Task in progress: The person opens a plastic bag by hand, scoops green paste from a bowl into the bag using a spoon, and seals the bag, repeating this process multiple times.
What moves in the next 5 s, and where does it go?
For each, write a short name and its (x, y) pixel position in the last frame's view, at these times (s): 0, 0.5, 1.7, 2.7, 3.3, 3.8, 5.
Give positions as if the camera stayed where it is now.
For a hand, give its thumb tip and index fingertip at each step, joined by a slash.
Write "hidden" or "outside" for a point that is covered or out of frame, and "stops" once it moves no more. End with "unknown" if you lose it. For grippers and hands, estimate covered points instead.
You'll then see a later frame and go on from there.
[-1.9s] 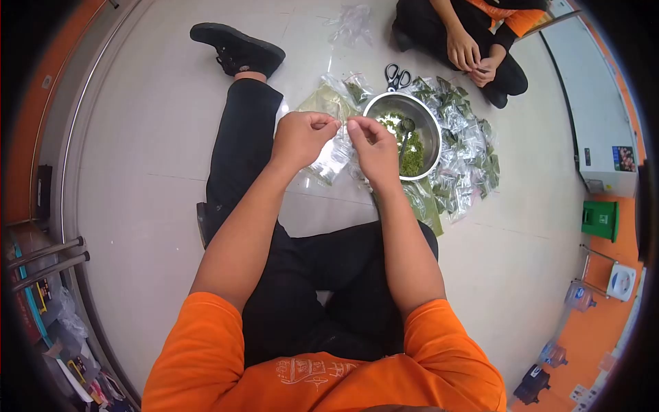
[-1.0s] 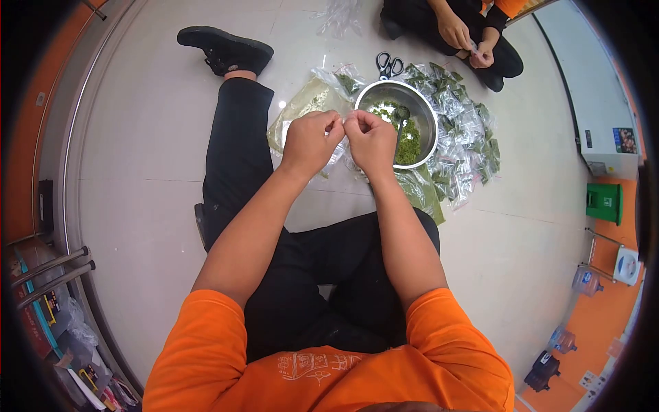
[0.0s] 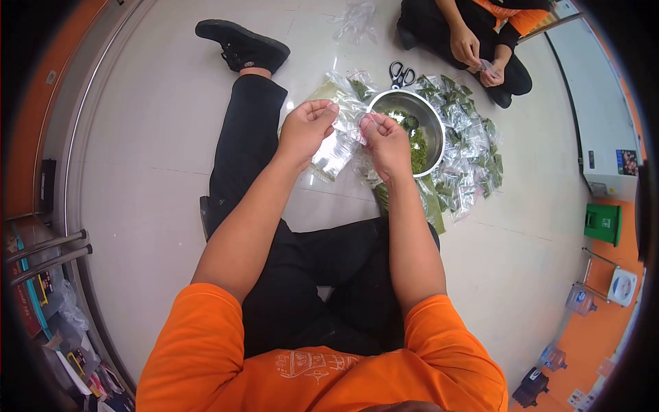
small clear zip bag: (349, 122) (349, 141) (344, 149) (353, 148) (350, 147) (338, 144) (321, 146)
left hand: (336, 109)/(331, 107) (349, 161)/(357, 119) (339, 119)/(338, 115) (357, 157)/(358, 139) (352, 153)/(348, 137) (348, 150)/(344, 137) (332, 153)/(328, 142)
right hand: (363, 120)/(363, 118) (356, 127)/(352, 127) (348, 149)/(357, 139) (358, 148)/(355, 143) (405, 154)/(407, 152) (592, 315)/(608, 323) unknown

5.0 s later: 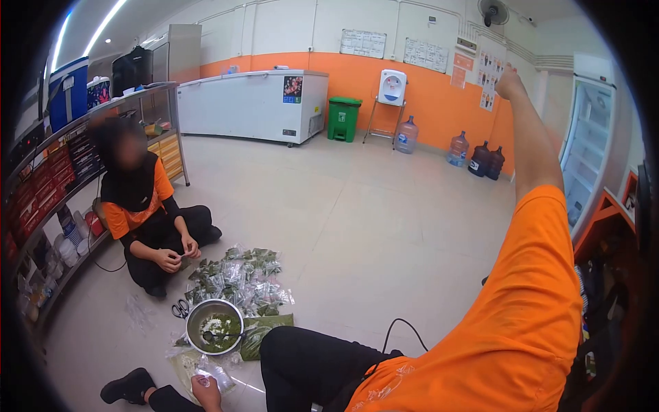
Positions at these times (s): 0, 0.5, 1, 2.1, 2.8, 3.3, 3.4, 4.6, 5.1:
small clear zip bag: (204, 382) (204, 382) (205, 375) (192, 369) (201, 367) stops
black long-handled spoon: (223, 336) (223, 336) hidden (205, 341) (203, 343) (202, 344) (202, 344) (203, 331) (198, 339)
left hand: (210, 378)/(203, 378) (209, 378)/(203, 377) (210, 374)/(200, 373) (196, 364)/(188, 366) (202, 365)/(193, 367) (208, 361)/(200, 365) stops
right hand: (502, 81)/(509, 61) (511, 59)/(520, 39) (423, 47)/(421, 34) (216, 356)/(217, 353) (220, 342)/(222, 339) (229, 339)/(232, 334) (228, 339)/(232, 334) (204, 328)/(204, 323) (199, 340)/(198, 338)

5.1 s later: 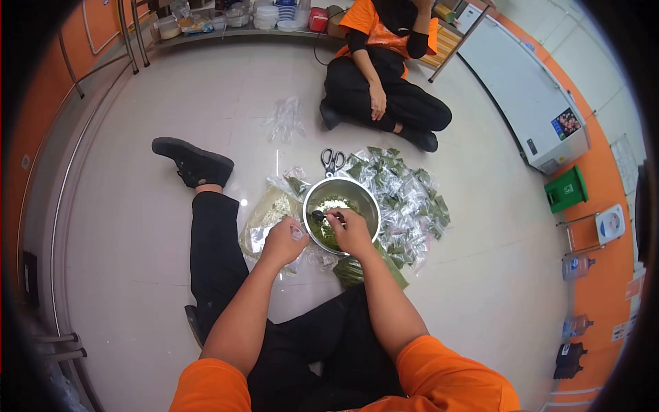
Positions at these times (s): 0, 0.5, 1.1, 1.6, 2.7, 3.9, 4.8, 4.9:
black long-handled spoon: (328, 216) (345, 219) (353, 220) (356, 229) (347, 217) (362, 208) stops
right hand: (329, 218)/(329, 214) (348, 215)/(347, 215) (356, 220)/(357, 218) (361, 220)/(366, 220) (373, 212)/(366, 212) (386, 210)/(379, 208) stops

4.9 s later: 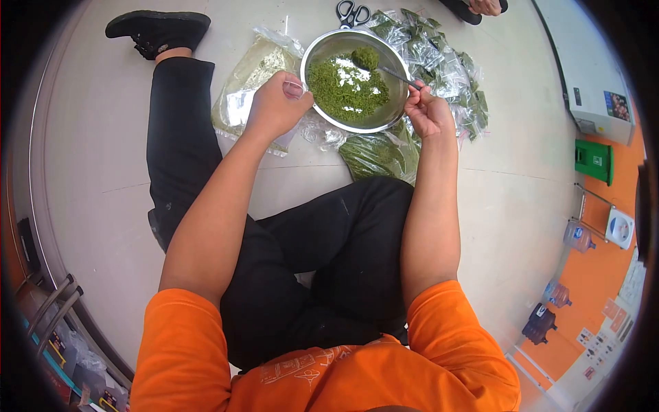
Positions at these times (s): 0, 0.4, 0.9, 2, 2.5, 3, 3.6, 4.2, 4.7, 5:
small clear zip bag: (293, 92) (295, 91) (351, 66) (360, 51) (356, 51) (303, 25) (277, 52) (270, 46) (264, 55) (261, 47)
black long-handled spoon: (392, 73) (390, 72) (407, 72) (406, 61) (429, 58) (402, 76) (383, 80) stops
left hand: (310, 96)/(296, 88) (312, 97)/(298, 87) (361, 77)/(345, 57) (378, 59)/(358, 33) (377, 57)/(357, 32) (326, 21)/(301, 11) (260, 107)/(244, 95) (265, 51)/(257, 56) (254, 50)/(246, 44) (261, 122)/(250, 110)
right hand: (425, 85)/(415, 81) (425, 86)/(416, 81) (445, 83)/(432, 77) (437, 73)/(431, 66) (457, 72)/(449, 65) (427, 81)/(425, 78) (422, 91)/(434, 94) (414, 81)/(429, 77) (411, 81)/(422, 75) (407, 76)/(419, 69)

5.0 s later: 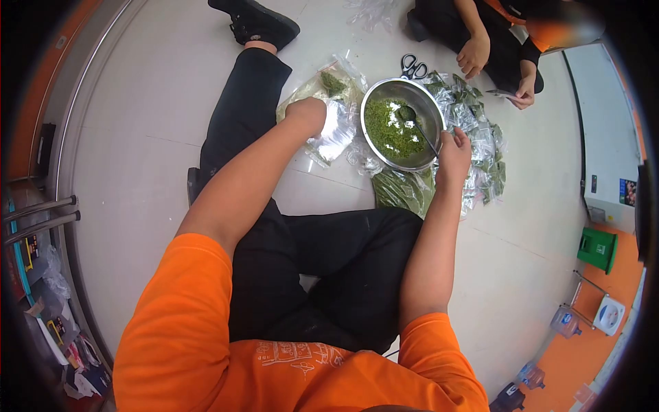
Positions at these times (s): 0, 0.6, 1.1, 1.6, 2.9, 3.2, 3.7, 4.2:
small clear zip bag: (327, 122) (341, 106) (339, 104) (345, 111) (345, 107) (343, 110) (343, 133) (324, 182)
left hand: (317, 132)/(311, 119) (327, 108)/(320, 103) (340, 97)/(332, 92) (346, 104)/(342, 99) (336, 114)/(329, 99) (333, 113)/(325, 98) (330, 129)/(324, 114) (304, 177)/(297, 160)
right hand: (445, 131)/(455, 128) (350, 126)/(356, 114) (333, 112)/(342, 103) (351, 110)/(352, 109) (358, 114)/(362, 107) (355, 118)/(363, 105) (361, 132)/(366, 122) (349, 195)/(352, 185)

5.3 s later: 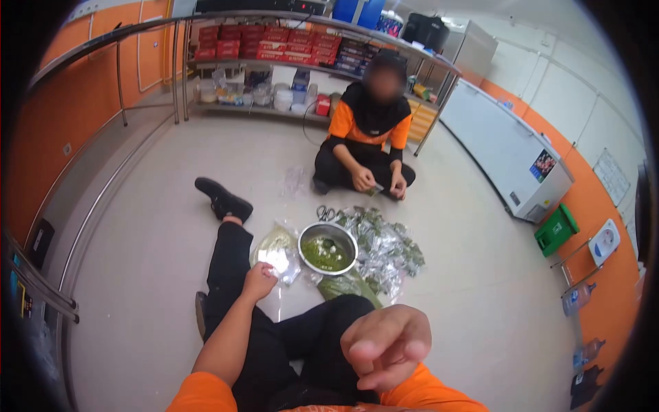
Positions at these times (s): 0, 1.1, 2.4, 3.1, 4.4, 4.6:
small clear zip bag: (276, 273) (280, 271) (296, 262) (308, 253) (293, 257) (293, 255)
left hand: (274, 279)/(269, 268) (274, 275)/(270, 264) (299, 277)/(298, 248) (306, 258)/(304, 248) (297, 260)/(288, 248) (298, 260)/(289, 248)
right hand: (360, 371)/(396, 325) (279, 278)/(283, 263) (302, 261)/(305, 257) (304, 254)/(305, 250) (339, 239)/(339, 246) (350, 244)/(348, 249)

